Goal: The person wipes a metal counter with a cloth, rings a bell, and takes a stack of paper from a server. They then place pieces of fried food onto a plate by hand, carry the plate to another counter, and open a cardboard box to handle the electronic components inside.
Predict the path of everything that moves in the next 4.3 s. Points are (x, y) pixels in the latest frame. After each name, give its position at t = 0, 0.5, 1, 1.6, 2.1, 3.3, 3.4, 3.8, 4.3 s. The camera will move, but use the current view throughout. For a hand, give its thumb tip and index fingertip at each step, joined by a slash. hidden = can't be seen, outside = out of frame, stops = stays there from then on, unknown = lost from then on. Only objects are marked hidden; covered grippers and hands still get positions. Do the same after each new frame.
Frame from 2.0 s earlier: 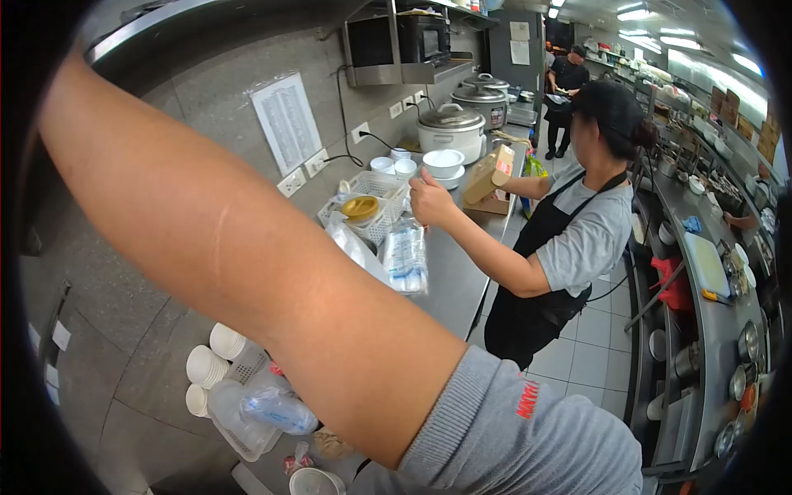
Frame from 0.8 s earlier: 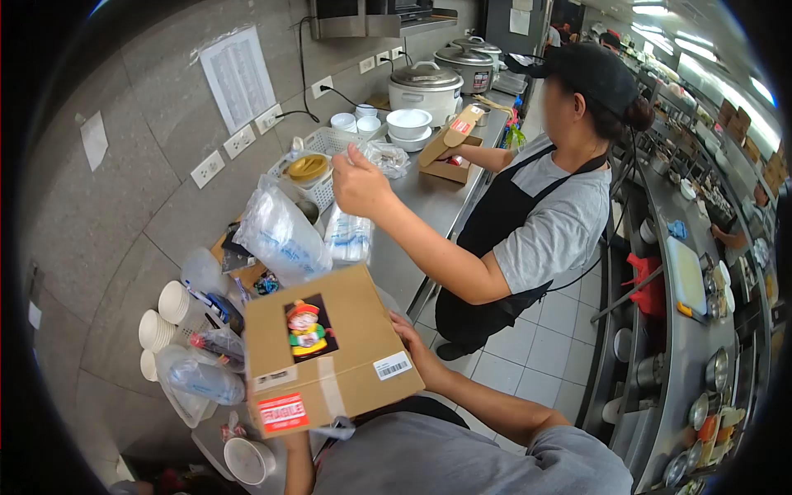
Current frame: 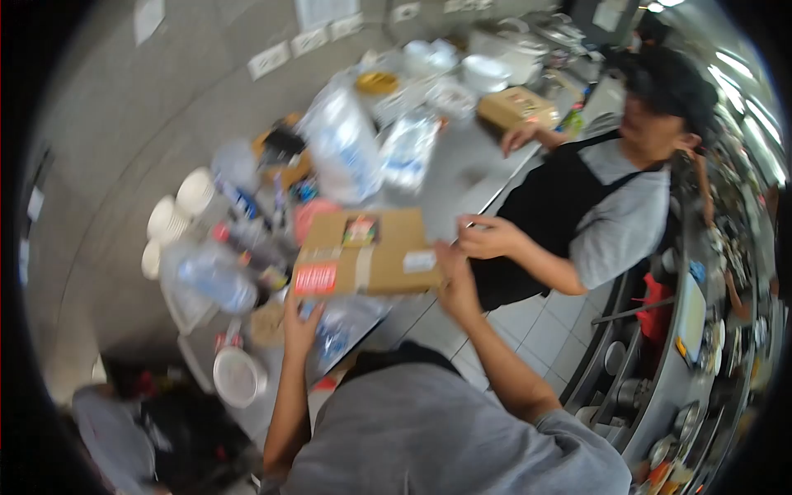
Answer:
cardboard box with cartoon and fragile stickers: (364, 251) (363, 227) (368, 204) stops
black folded rod-shaped device: hidden (325, 248) (325, 248) (325, 248) (325, 248) hidden hidden (353, 230) (360, 250)
clear plastic bag: (353, 316) (392, 302) stops
left hand: (322, 307)/(302, 284) (341, 316)/(339, 304) (363, 320)/(362, 308) (361, 314)/(358, 293) (359, 315)/(357, 296) (347, 295)/(339, 274) (323, 274)/(311, 253) (311, 243)/(317, 234) (340, 248)/(338, 234)
right hand: (435, 276)/(437, 249) (423, 170)/(433, 151) (419, 167)/(435, 144) (430, 231)/(441, 202) (386, 301)/(380, 288) (371, 333)/(362, 316) (371, 336)/(362, 320) (377, 335)/(369, 320) (390, 344)/(383, 327)

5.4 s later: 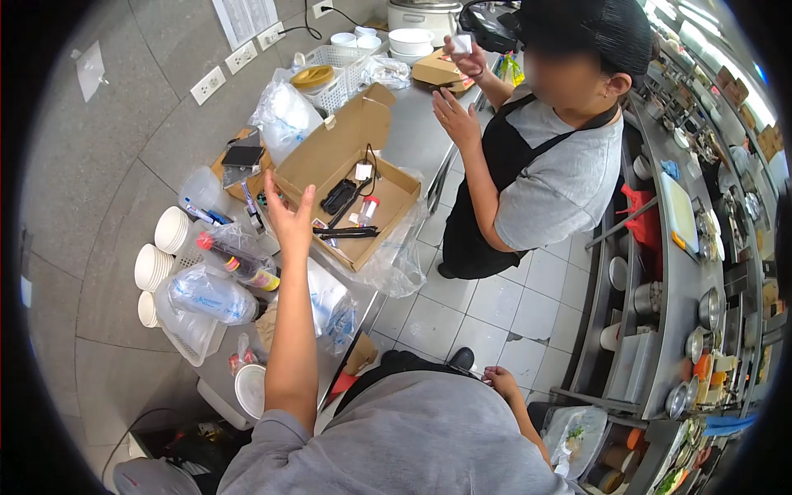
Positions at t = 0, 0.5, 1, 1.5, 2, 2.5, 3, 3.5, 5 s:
cardboard box with cartoon and fragile stickers: (348, 188) (361, 194) (350, 187) (340, 187) (356, 192) (371, 206) (369, 211) (371, 201) (355, 195)
left hand: (311, 188)/(269, 172) (321, 211)/(281, 193) (304, 197)/(277, 191) (294, 194)/(277, 185) (316, 203)/(285, 184) (326, 258)/(318, 237) (355, 253)/(328, 240) (352, 247)/(330, 241) (313, 220)/(283, 207)
right hand: (485, 372)/(484, 369) (503, 323)/(502, 307) (408, 157)/(415, 132) (365, 142)/(370, 144) (383, 150)/(378, 136) (431, 166)/(422, 163) (415, 193)/(410, 183) (428, 201)/(416, 177) (400, 138)/(389, 128)

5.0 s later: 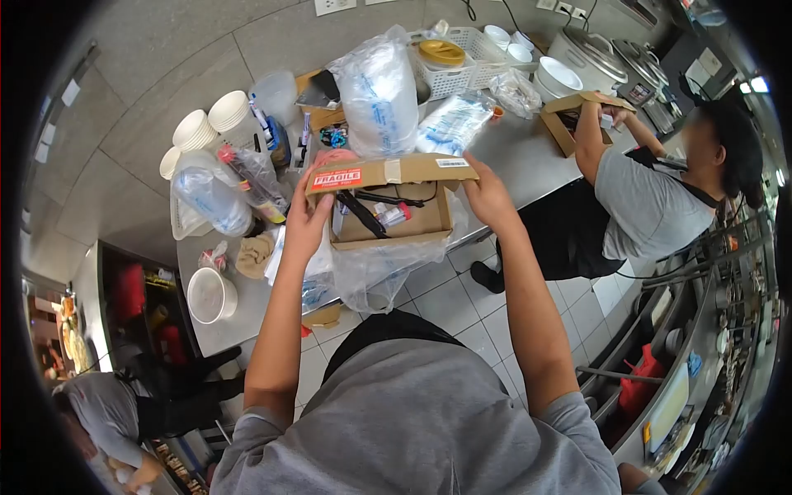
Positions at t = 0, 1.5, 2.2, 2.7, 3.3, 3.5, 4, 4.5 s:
cardboard box with cartoon and fragile stickers: (391, 198) (395, 213) (395, 207) (392, 205) (391, 198) (389, 201) (403, 220) (416, 193)
clear plastic bag: (377, 272) (377, 272) (377, 272) (377, 272) (377, 272) (377, 272) (374, 291) (399, 304)
left hand: (329, 199)/(311, 168) (329, 263)/(343, 239) (339, 256)/(345, 232) (349, 263)/(343, 231) (347, 259)/(341, 226) (343, 232)/(330, 211) (346, 236)/(343, 224) (330, 248)/(336, 210)
right hand: (468, 175)/(466, 156) (445, 253)/(454, 223) (442, 247)/(456, 217) (443, 251)/(448, 209) (433, 249)/(443, 220) (435, 239)/(457, 218) (458, 244)/(458, 246) (502, 245)/(509, 227)

